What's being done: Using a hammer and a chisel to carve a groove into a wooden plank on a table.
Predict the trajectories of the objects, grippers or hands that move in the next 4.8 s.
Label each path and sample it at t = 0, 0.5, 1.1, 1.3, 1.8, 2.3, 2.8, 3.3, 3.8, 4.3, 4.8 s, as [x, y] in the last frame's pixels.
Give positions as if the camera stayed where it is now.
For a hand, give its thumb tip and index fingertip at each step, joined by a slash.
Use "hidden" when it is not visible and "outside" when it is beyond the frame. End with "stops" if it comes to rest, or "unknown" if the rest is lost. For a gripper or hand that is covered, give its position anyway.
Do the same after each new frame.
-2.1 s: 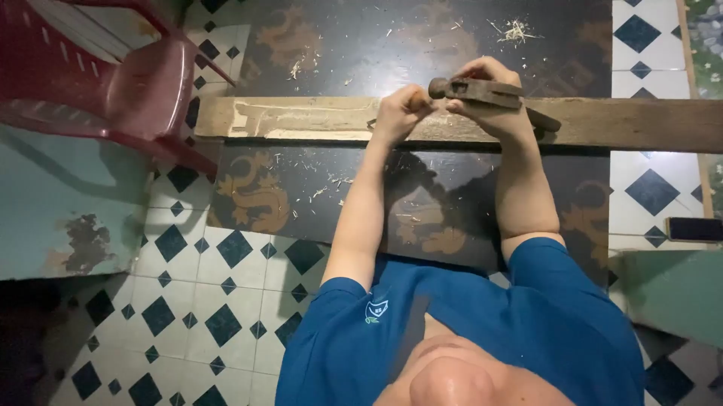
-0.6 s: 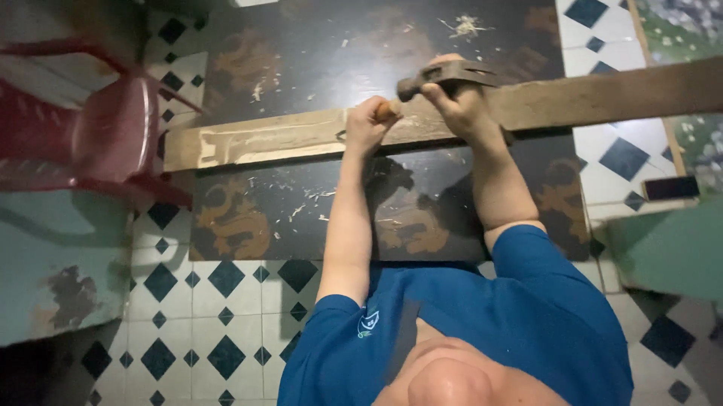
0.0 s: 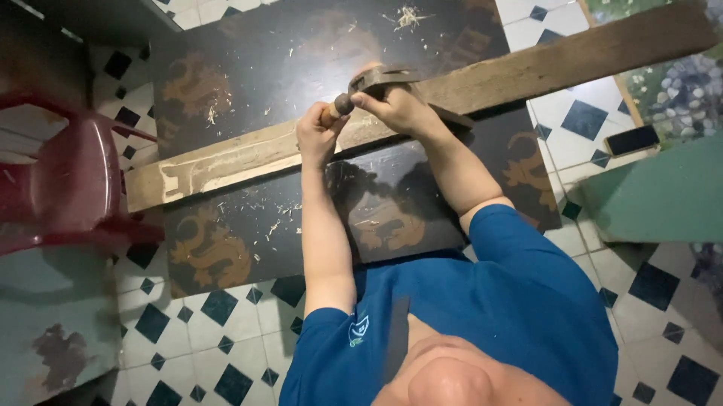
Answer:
claw hammer: [377, 83] [374, 85] [382, 80] [374, 88] [378, 84] [370, 92] [369, 93] [367, 99] [380, 99] [366, 104] [369, 99]
wooden-handled chisel: [327, 117] [325, 119] [323, 123] [325, 121] [326, 121] [329, 122] [325, 120] [305, 120] [320, 120] stops
left hand: [349, 117]/[336, 114] [350, 117]/[337, 115] [346, 119]/[332, 121] [347, 118]/[334, 123] [348, 119]/[337, 120] [350, 119]/[338, 124] [343, 118]/[332, 122] [326, 115]/[315, 126] [340, 118]/[328, 120] [341, 122]/[332, 121] [344, 119]/[334, 117]
right hand: [350, 88]/[350, 84] [345, 96]/[345, 87] [359, 94]/[362, 78] [350, 103]/[353, 90] [354, 99]/[359, 79] [345, 111]/[350, 92] [345, 112]/[351, 93] [335, 119]/[341, 97] [344, 115]/[351, 91] [339, 125]/[344, 103] [335, 121]/[342, 95]

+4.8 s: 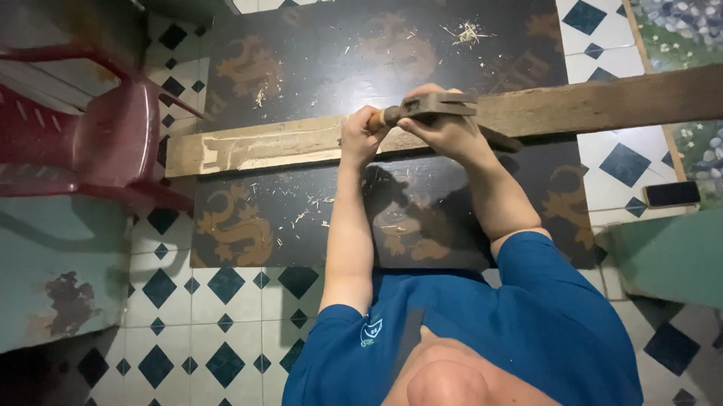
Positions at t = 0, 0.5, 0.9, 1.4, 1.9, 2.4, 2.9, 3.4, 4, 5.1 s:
right hand: [392, 123]/[403, 99] [403, 119]/[412, 96] [393, 129]/[398, 107] [391, 131]/[401, 105] [402, 117]/[413, 92] [389, 130]/[397, 104] [396, 121]/[405, 97] [403, 114]/[413, 89] stops

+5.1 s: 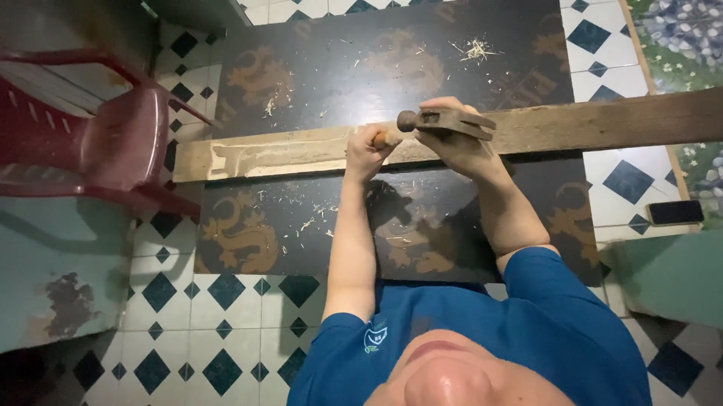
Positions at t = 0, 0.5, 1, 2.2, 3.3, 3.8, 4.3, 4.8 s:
wooden-handled chisel: [380, 140] [387, 137] [385, 137] [384, 144] [385, 144] [402, 150] [397, 140] [385, 134]
left hand: [404, 139]/[393, 135] [409, 136]/[397, 135] [407, 138]/[392, 130] [410, 365]/[421, 363] [408, 251]/[397, 251] [421, 157]/[409, 151] [418, 144]/[403, 142] [405, 137]/[399, 130]
right hand: [412, 131]/[422, 103] [409, 132]/[417, 110] [409, 131]/[420, 111] [420, 136]/[428, 111] [418, 137]/[427, 113] [408, 144]/[416, 118] [419, 131]/[426, 106] [410, 135]/[415, 112]

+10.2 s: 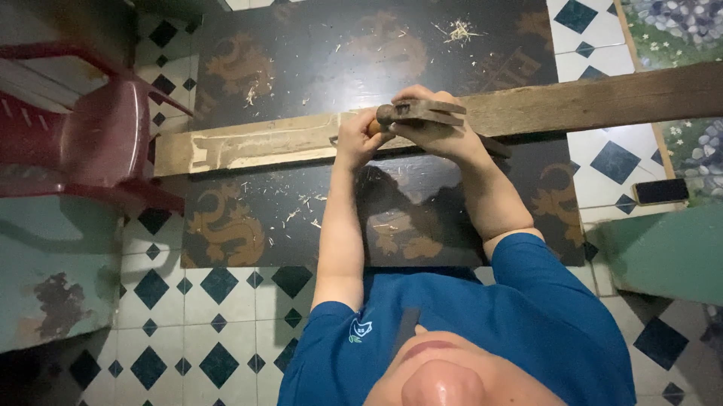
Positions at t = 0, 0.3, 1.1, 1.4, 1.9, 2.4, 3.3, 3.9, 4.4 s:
claw hammer: [423, 112] [418, 114] [425, 116] [423, 112] [425, 110] [424, 110] [431, 103] [446, 114] [440, 111]
wooden-handled chisel: [372, 127] [370, 127] [371, 127] [370, 125] [374, 127] [369, 119] [378, 114] [379, 121] [379, 126]
right hand: [390, 126]/[393, 101] [390, 130]/[390, 105] [394, 133]/[390, 107] [396, 129]/[391, 104] [396, 128]/[393, 103] [392, 123]/[396, 99] [401, 115]/[407, 93] [414, 122]/[427, 107] [413, 121]/[427, 108]

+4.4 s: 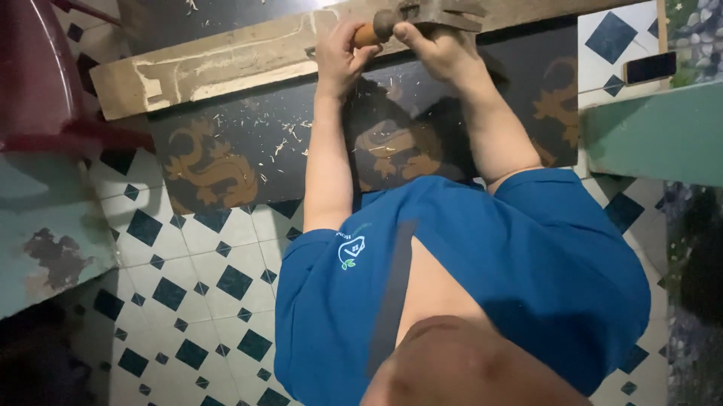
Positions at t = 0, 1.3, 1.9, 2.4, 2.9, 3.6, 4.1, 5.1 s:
claw hammer: [433, 14] outside outside outside outside outside outside [450, 53]
wooden-handled chisel: [360, 37] [363, 23] [370, 25] [369, 29] [368, 25] [357, 27] [360, 37] [332, 84]
left hand: [380, 47]/[370, 34] [381, 33]/[373, 21] [391, 33]/[380, 18] [391, 36]/[380, 22] [388, 33]/[377, 22] [371, 32]/[363, 14] [374, 38]/[367, 24] [332, 93]/[330, 59]
right hand: [402, 31]/[417, 7] [394, 13]/outside [399, 18]/outside [398, 7]/outside [396, 12]/[414, 7] [394, 13]/[411, 21] [399, 17]/[413, 14] [400, 81]/[412, 52]

